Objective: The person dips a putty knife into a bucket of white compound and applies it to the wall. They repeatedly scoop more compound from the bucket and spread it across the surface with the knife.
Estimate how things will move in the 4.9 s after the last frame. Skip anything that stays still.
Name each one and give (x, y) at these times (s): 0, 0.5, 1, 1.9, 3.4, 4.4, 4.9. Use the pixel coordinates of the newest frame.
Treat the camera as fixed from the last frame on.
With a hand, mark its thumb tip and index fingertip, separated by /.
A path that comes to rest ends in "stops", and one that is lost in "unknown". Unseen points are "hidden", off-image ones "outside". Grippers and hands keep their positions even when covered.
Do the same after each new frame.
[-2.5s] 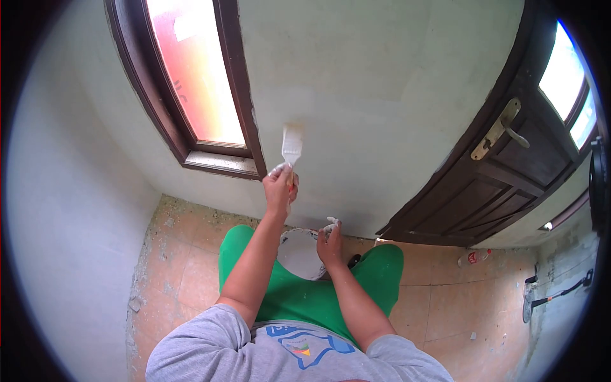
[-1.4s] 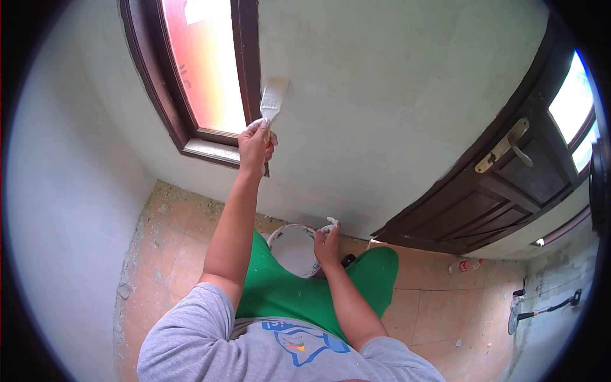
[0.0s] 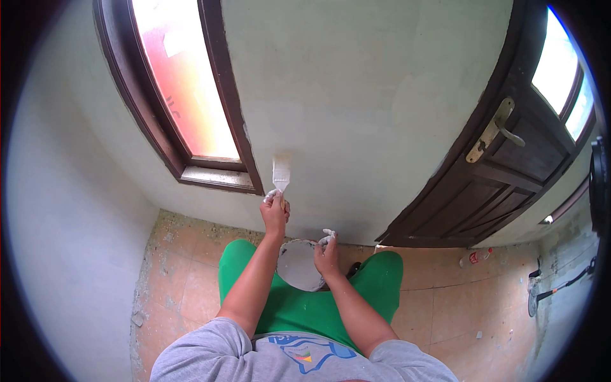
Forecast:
white-coated flat paintbrush: (281, 179) (301, 157) (308, 213) (327, 121) (312, 151) (307, 173) (337, 166)
left hand: (279, 189)/(285, 192) (299, 167)/(302, 175) (297, 223)/(298, 220) (291, 233)/(293, 239) (289, 237)/(290, 241) (290, 240)/(291, 245) (291, 241)/(293, 246)
right hand: (318, 244)/(327, 231) (323, 241)/(331, 228) (308, 236)/(305, 238) (354, 128)/(347, 118) (311, 178)/(316, 163) (314, 195)/(320, 181) (340, 184)/(340, 183)

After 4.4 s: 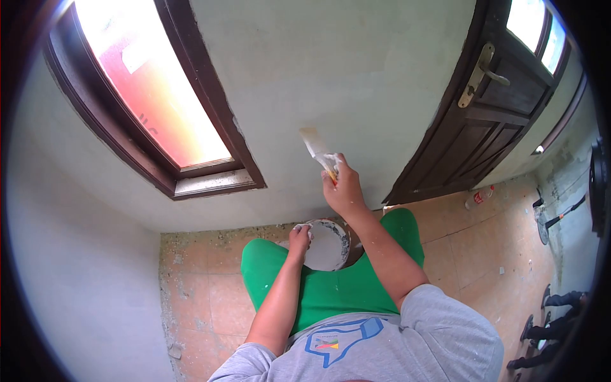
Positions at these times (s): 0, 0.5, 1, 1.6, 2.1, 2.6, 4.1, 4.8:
white-coated flat paintbrush: (317, 150) (346, 135) (333, 90) (337, 150) (358, 136) (368, 106) (373, 108) (379, 114)
right hand: (329, 170)/(332, 154) (354, 152)/(353, 152) (327, 115)/(333, 109) (334, 168)/(342, 162) (365, 153)/(363, 152) (370, 130)/(375, 125) (380, 132)/(382, 119) (391, 137)/(393, 127)

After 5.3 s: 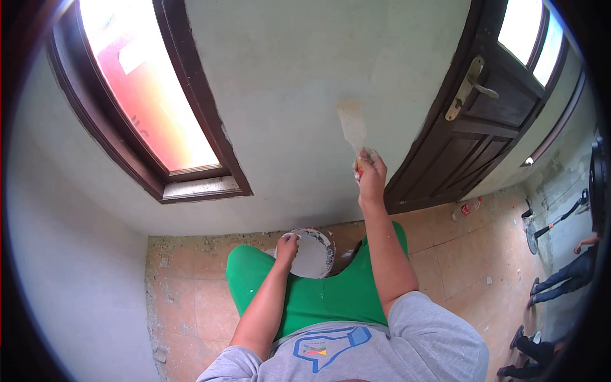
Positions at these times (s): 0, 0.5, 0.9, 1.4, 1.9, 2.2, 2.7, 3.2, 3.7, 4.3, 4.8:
white-coated flat paintbrush: (355, 132) (337, 136) (315, 190) (313, 252) (313, 257) (313, 257) (317, 248) (313, 215) (374, 119) (375, 109) (367, 133)
left hand: (296, 235)/(299, 238) (294, 234)/(298, 237) (270, 228)/(272, 231) (263, 230)/(267, 233) (267, 230)/(270, 234) (261, 229)/(271, 230) (264, 227)/(263, 229) (264, 227)/(269, 238) (299, 232)/(300, 238) stops
right hand: (361, 151)/(357, 151) (340, 153)/(336, 156) (327, 197)/(328, 199) (316, 252)/(318, 251) (314, 257)/(317, 259) (313, 256)/(317, 258) (324, 247)/(328, 245) (325, 226)/(327, 225) (378, 150)/(386, 133) (378, 137)/(383, 126) (372, 156)/(377, 144)

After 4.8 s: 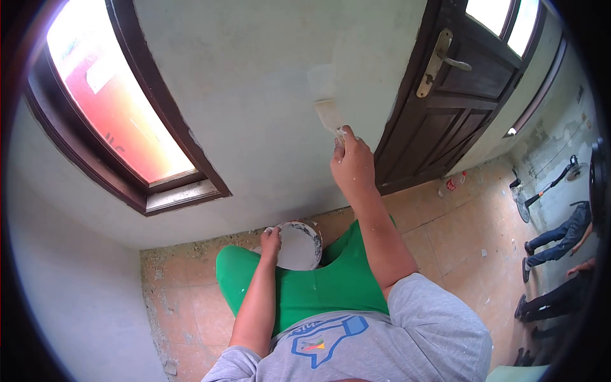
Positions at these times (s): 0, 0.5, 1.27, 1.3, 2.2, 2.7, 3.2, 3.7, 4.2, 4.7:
white-coated flat paintbrush: (331, 119) (320, 112) (333, 125) (333, 126) (309, 110) (295, 124) (293, 143) (308, 98) (319, 111) (330, 135)
right hand: (339, 142)/(343, 129) (327, 139)/(330, 125) (339, 146)/(344, 136) (339, 147)/(344, 137) (317, 135)/(320, 122) (305, 143)/(304, 128) (297, 168)/(298, 155) (312, 128)/(316, 112) (326, 143)/(329, 129) (335, 156)/(338, 144)

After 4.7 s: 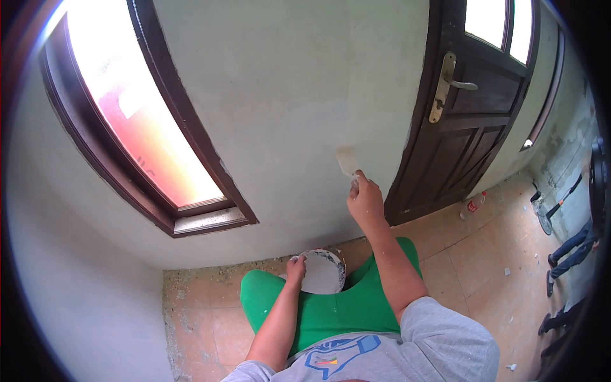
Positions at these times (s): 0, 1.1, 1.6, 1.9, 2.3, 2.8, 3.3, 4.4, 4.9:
white-coated flat paintbrush: (349, 165) (299, 140) (307, 186) (322, 234) (319, 262) (324, 279) (330, 276) (317, 265) (323, 218)
left hand: (304, 255)/(305, 262) (302, 253)/(303, 260) (302, 254)/(303, 259) (299, 253)/(301, 257) (286, 250)/(289, 255) (281, 253)/(284, 254) (288, 250)/(290, 253) (273, 251)/(282, 253) (277, 246)/(282, 251)
right hand: (355, 184)/(357, 173) (310, 172)/(314, 158) (311, 215)/(311, 194) (329, 241)/(328, 225) (321, 257)/(321, 251) (323, 279)/(330, 273) (328, 277)/(337, 272) (329, 264)/(327, 261) (338, 230)/(340, 227)

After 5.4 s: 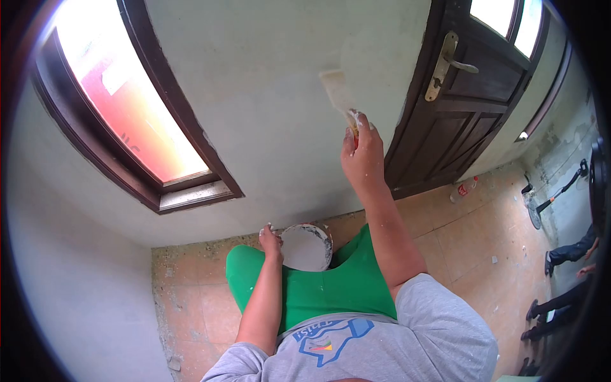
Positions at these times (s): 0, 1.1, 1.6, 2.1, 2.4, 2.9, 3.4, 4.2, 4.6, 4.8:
white-coated flat paintbrush: (341, 97) (335, 110) (328, 79) (330, 117) (343, 83) (345, 117) (349, 77) (330, 95) (294, 202) (281, 208)
left hand: (268, 223)/(271, 229) (271, 224)/(273, 230) (271, 224)/(273, 230) (272, 224)/(274, 230) (270, 224)/(273, 230) (272, 224)/(274, 230) (271, 225)/(274, 230) (270, 224)/(273, 230) (293, 225)/(299, 229) (290, 220)/(299, 223)
right hand: (350, 131)/(354, 113) (341, 137)/(342, 123) (334, 110)/(337, 95) (337, 146)/(338, 133) (348, 111)/(353, 99) (350, 143)/(352, 132) (353, 107)/(357, 93) (334, 123)/(336, 108) (305, 217)/(310, 206) (295, 227)/(297, 217)

